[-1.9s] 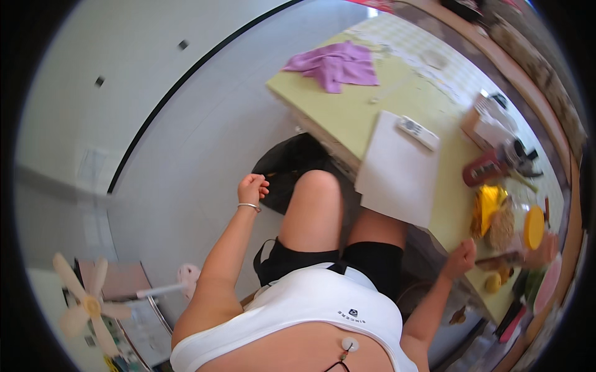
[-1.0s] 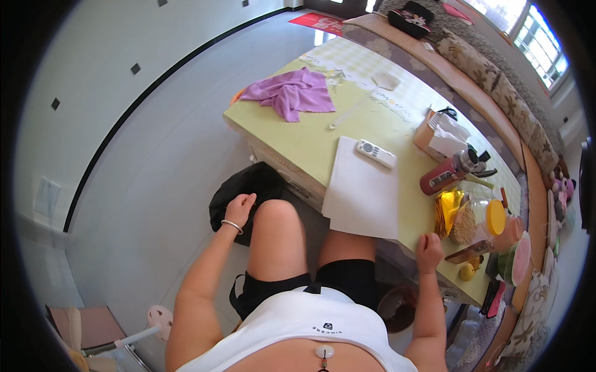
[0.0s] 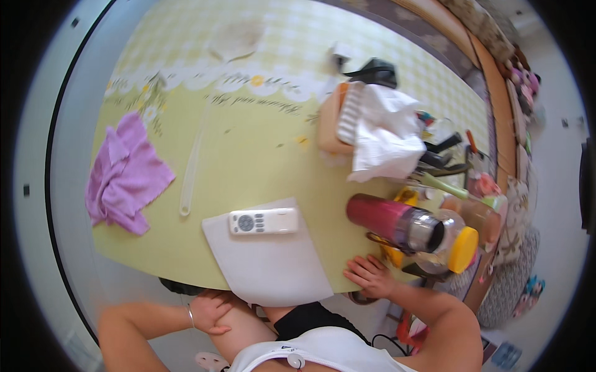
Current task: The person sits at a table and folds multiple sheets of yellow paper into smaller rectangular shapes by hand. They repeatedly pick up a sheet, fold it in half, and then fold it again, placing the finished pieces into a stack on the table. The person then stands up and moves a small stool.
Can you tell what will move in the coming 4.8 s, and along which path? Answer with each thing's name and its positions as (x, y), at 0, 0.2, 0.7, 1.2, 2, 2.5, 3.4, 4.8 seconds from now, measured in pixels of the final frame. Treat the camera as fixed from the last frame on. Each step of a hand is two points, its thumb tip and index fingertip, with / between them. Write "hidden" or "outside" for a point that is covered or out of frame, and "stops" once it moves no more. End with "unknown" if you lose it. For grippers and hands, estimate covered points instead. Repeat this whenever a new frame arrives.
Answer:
left hand: (230, 328)/(231, 306) (233, 335)/(239, 314) (251, 336)/(235, 314) (206, 327)/(197, 318) (218, 275)/(213, 262) (301, 309)/(293, 295) (367, 304)/(363, 296) (400, 351)/(398, 345)
right hand: (363, 286)/(345, 272) (357, 288)/(340, 271) (348, 281)/(330, 268) (382, 331)/(382, 324) outside outside outside outside

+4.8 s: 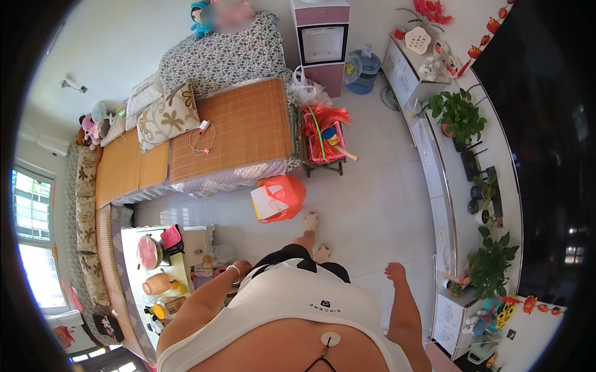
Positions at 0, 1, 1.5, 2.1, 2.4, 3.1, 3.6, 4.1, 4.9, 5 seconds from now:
pink basket of red tassels and toys: (324, 138) (324, 138) (324, 138) (324, 138) (327, 140) (331, 145) (360, 151) (378, 154) (395, 158) (397, 158)
olive-green slatted folding chair: (309, 153) (309, 153) (309, 153) (309, 153) (309, 153) (304, 142) (316, 146) (318, 149) (334, 151) (335, 153)
left hand: (252, 272)/(253, 269) (283, 245)/(284, 247) (325, 196)/(322, 200) (337, 154)/(330, 154) (342, 172)/(336, 171) (297, 131)/(289, 126) (299, 139)/(291, 137) (300, 140)/(296, 139) (328, 160)/(326, 154) (328, 163)/(326, 156)
right hand: (388, 265)/(387, 265) (403, 170)/(402, 172) (379, 148)/(379, 149) (350, 147)/(352, 148) (346, 155)/(348, 154) (348, 155)/(344, 150) (377, 161)/(373, 156) (394, 164)/(392, 159) (410, 167)/(406, 162) (413, 164)/(410, 158)

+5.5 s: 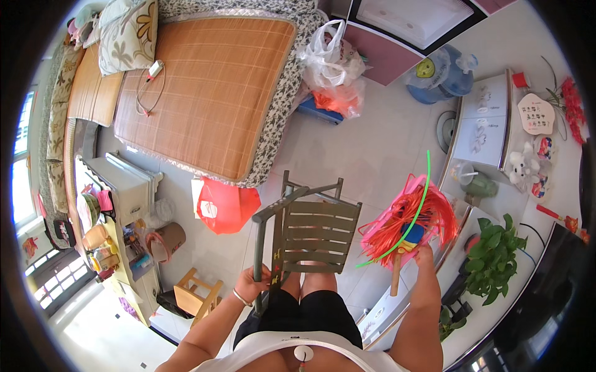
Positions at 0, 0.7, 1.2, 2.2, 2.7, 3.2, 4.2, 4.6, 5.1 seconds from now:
pink basket of red tassels and toys: (404, 224) (374, 194) (346, 192) (315, 159) (312, 156) (312, 156) (312, 156) (312, 156) hidden
olive-green slatted folding chair: (301, 238) (270, 280) (242, 307) (245, 327) (246, 314) (250, 314) (195, 305) (168, 317) (154, 307)
left hand: (268, 287)/(268, 275) (246, 347)/(239, 338) (234, 370)/(230, 364) outside (245, 363)/(243, 359) (253, 349)/(251, 349) (194, 334)/(192, 335) (167, 347)/(165, 348) (153, 332)/(153, 333)
right hand: (415, 247)/(418, 234) (392, 210)/(391, 199) (364, 205)/(362, 194) (326, 164)/(328, 159) (363, 239)/(362, 236) (387, 231)/(384, 228) (339, 248)/(341, 248) (288, 178)/(289, 180) (228, 188)/(233, 188)

